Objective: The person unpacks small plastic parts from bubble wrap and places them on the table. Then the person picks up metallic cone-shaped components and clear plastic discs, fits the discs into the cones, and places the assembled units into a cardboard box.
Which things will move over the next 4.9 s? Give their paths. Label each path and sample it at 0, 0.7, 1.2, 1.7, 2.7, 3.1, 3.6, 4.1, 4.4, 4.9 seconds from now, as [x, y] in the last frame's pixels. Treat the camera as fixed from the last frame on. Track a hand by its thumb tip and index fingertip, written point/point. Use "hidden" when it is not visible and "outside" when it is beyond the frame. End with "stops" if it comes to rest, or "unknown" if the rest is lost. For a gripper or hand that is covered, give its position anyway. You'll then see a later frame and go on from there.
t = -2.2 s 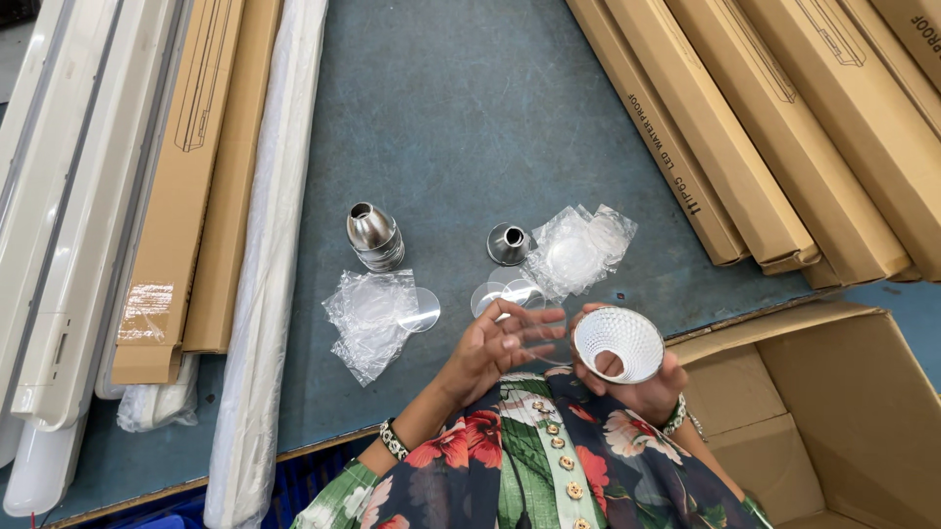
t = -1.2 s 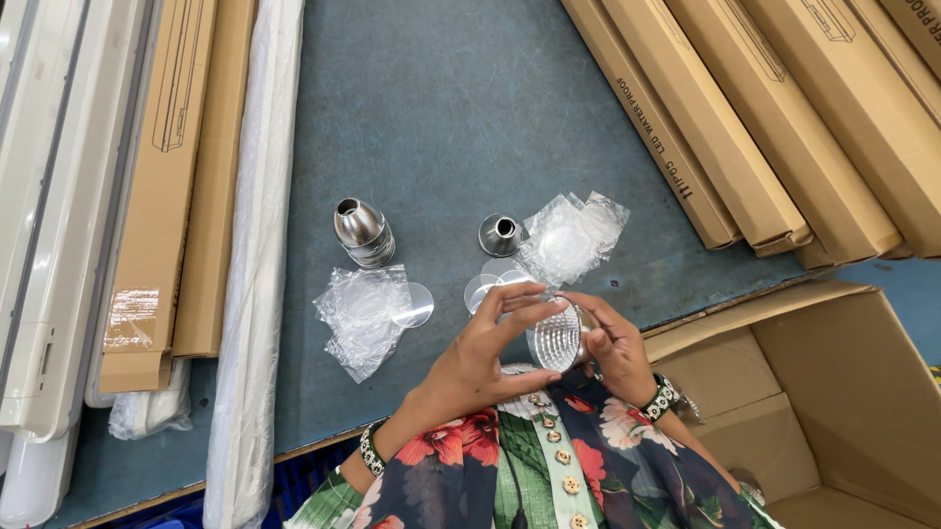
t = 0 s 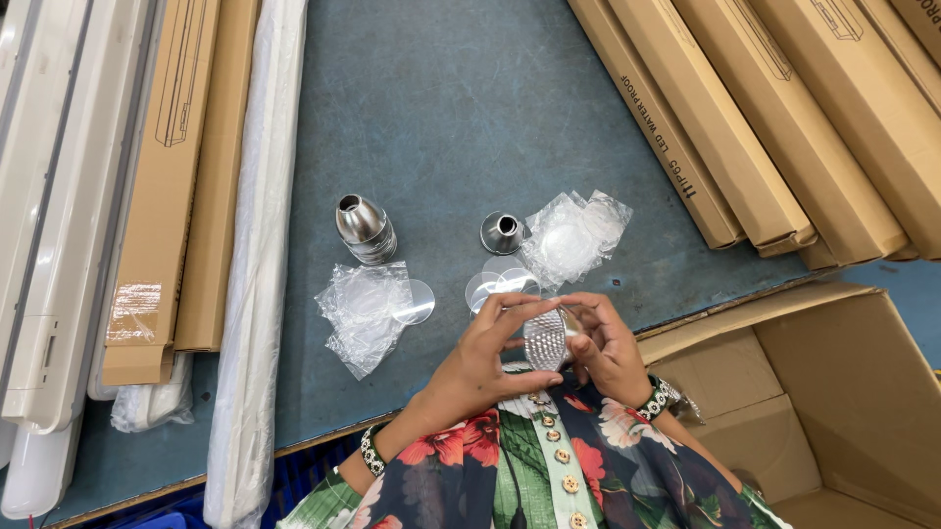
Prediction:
silver reflector cone: [553, 339] [558, 342] [564, 345] [548, 340] [767, 374] [714, 447] [699, 484] hidden hidden hidden
silver reflector cone: [503, 232] [503, 232] [503, 232] [503, 232] [503, 232] [503, 232] [503, 232] [503, 232] [495, 239] [546, 277]
clear plastic disc: [543, 341] [560, 349] [563, 360] [552, 357] [751, 378] [693, 445] hidden hidden hidden hidden
left hand: [554, 385]/[553, 302] [549, 354]/[551, 305] [558, 369]/[550, 309] [554, 368]/[554, 321] [552, 358]/[554, 314] [536, 343]/[540, 304] [517, 334]/[514, 304] [483, 345]/[461, 296] [471, 358]/[445, 308] [494, 334]/[501, 286]
right hand: [571, 334]/[562, 295] [574, 352]/[571, 307] [588, 360]/[580, 333] [584, 367]/[577, 329] [769, 381]/[778, 382] [700, 436]/[707, 444] [758, 404]/[759, 410] [524, 292]/[532, 265] [491, 257]/[489, 216] [572, 267]/[544, 262]

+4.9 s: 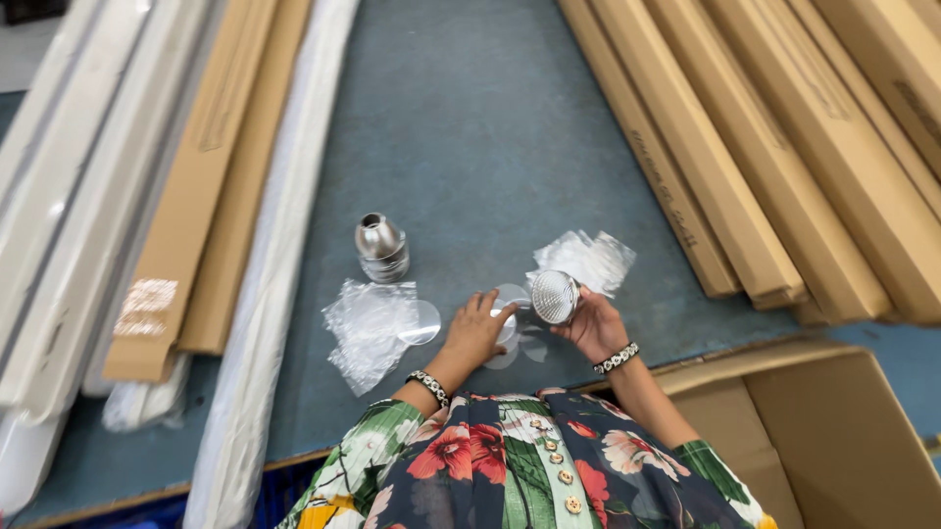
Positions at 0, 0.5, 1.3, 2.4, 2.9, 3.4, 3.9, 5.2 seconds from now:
silver reflector cone: [554, 295] [576, 319] [537, 307] [566, 339] [600, 337] [575, 335] [568, 344] [548, 353]
silver reflector cone: [560, 297] [585, 321] [503, 308] [453, 281] stops
clear plastic disc: hidden hidden hidden [509, 312] [533, 335] [547, 338] [548, 347] [546, 357]
left hand: [503, 350]/[514, 304] [497, 343]/[503, 306] [492, 305]/[490, 288] [480, 297]/[508, 284] [511, 341]/[521, 322] [549, 385]/[548, 310] [559, 396]/[557, 314] [550, 387]/[580, 351]
right hand: [587, 289]/[558, 283] [590, 320]/[584, 305] [555, 305]/[541, 291] [590, 347]/[559, 306] [648, 323]/[577, 307] [576, 363]/[582, 307] [575, 364]/[573, 312] [544, 372]/[550, 312]

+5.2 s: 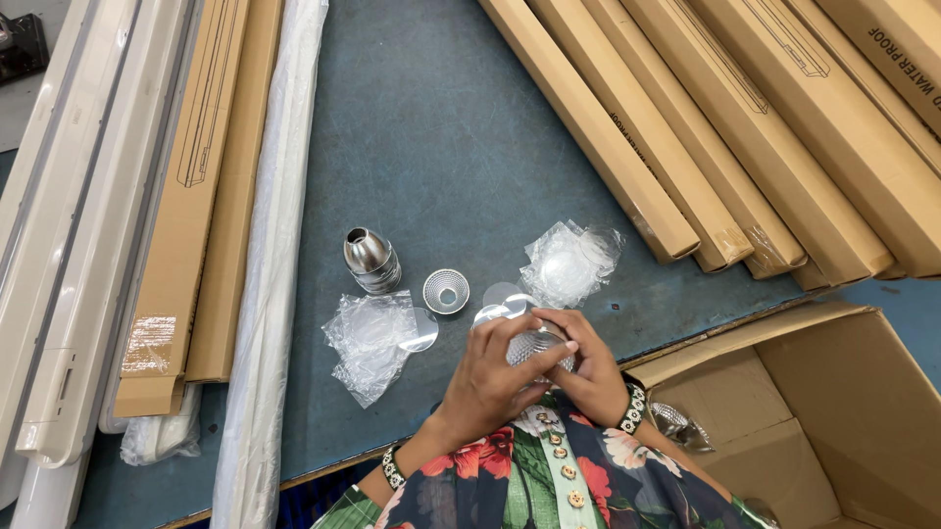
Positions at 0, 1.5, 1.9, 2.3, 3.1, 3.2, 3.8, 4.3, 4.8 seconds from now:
silver reflector cone: [538, 350] [624, 347] [720, 413] hidden hidden hidden hidden hidden hidden
silver reflector cone: [445, 291] [445, 291] [445, 291] [445, 281] [576, 293] [603, 295] [630, 328] [587, 338] [584, 337]
clear plastic disc: [537, 354] [624, 352] [720, 413] hidden hidden hidden hidden hidden hidden
clear plastic disc: hidden hidden hidden hidden hidden hidden [547, 335] [572, 326] [568, 338]
left hand: [545, 383]/[568, 345] [563, 397]/[547, 324] [496, 354]/[486, 320] [487, 332]/[470, 293] [538, 347]/[528, 290] [537, 353]/[534, 298] [546, 360]/[563, 322] [577, 356]/[584, 301] [570, 378]/[575, 306]
right hand: [537, 369]/[537, 309] [642, 351]/[641, 324] [731, 408]/[739, 408] [743, 382]/[737, 387] [609, 298]/[594, 299] [633, 302]/[618, 305] [663, 338]/[646, 343] [618, 335]/[602, 320] [596, 361]/[599, 319]

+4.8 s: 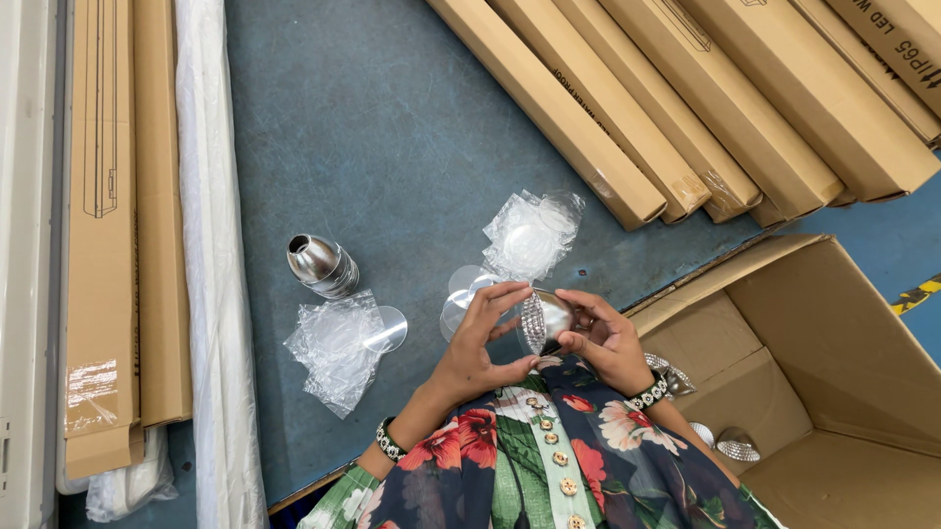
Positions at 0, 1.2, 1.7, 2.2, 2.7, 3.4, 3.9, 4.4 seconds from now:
silver reflector cone: [545, 319] [544, 332] [542, 330] [543, 332] [548, 328] [526, 353] [508, 329] [504, 326]
clear plastic disc: [529, 322] [543, 338] [543, 339] [544, 346] [550, 336] [529, 356] [510, 330] [492, 326]
left hand: [535, 364]/[530, 291] [543, 365]/[559, 312] [533, 352]/[525, 295] [533, 360]/[530, 306] [538, 357]/[526, 297] [516, 345]/[521, 314] [483, 311]/[506, 297] [477, 309]/[510, 309]
right hand: [562, 339]/[560, 296] [541, 334]/[540, 293] [547, 340]/[538, 292] [551, 352]/[550, 331] [575, 326]/[564, 299] [548, 363]/[552, 326] [536, 364]/[536, 304] [540, 354]/[534, 312]

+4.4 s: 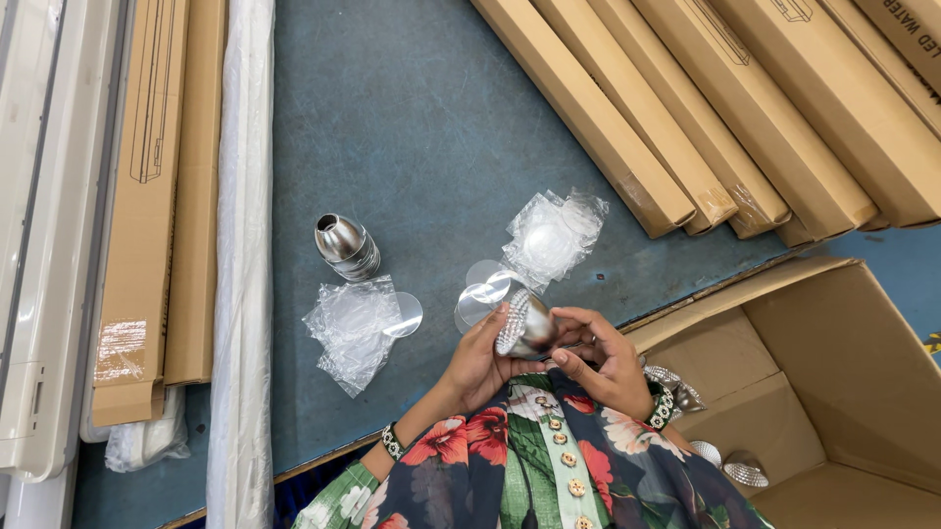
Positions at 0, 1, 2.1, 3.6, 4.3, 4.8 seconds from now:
silver reflector cone: [525, 325] [697, 424] hidden hidden hidden hidden
silver reflector cone: hidden hidden hidden [580, 343] [567, 361] [558, 327]
tall stack of silver cones: [347, 247] [351, 247] [376, 243] [343, 251] stops
clear plastic disc: hidden hidden hidden [507, 309] [505, 320] [531, 329]
left hand: [498, 306]/[531, 310] [387, 270]/[334, 233] [407, 262]/[376, 230] [477, 288]/[507, 280] [483, 306]/[501, 283] [541, 371]/[531, 297]
right hand: [558, 355]/[555, 314] [680, 398]/[687, 404] [653, 297]/[654, 288] [618, 312]/[552, 316] [604, 329]/[538, 331] [565, 353]/[560, 294]

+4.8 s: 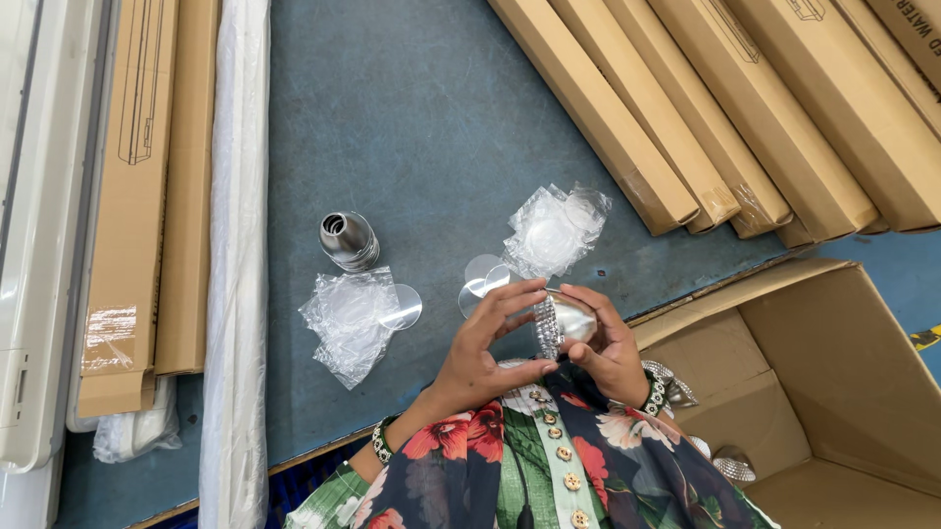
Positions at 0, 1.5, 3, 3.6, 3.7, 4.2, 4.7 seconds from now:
silver reflector cone: [565, 323] [562, 325] [558, 341] [537, 332] [538, 336] [738, 307] hidden
clear plastic disc: [541, 326] [541, 329] [558, 351] [537, 343] [538, 348] [738, 309] hidden
left hand: [550, 369]/[542, 295] [552, 373]/[543, 300] [544, 357]/[548, 300] [530, 340]/[533, 303] [531, 344]/[538, 310] [529, 338]/[521, 287] [464, 313]/[455, 286]
right hand: [573, 350]/[567, 290] [566, 349]/[564, 290] [574, 349]/[572, 321] [568, 347]/[571, 320] [567, 354]/[569, 322] [757, 329]/[765, 305] [643, 415]/[656, 403]

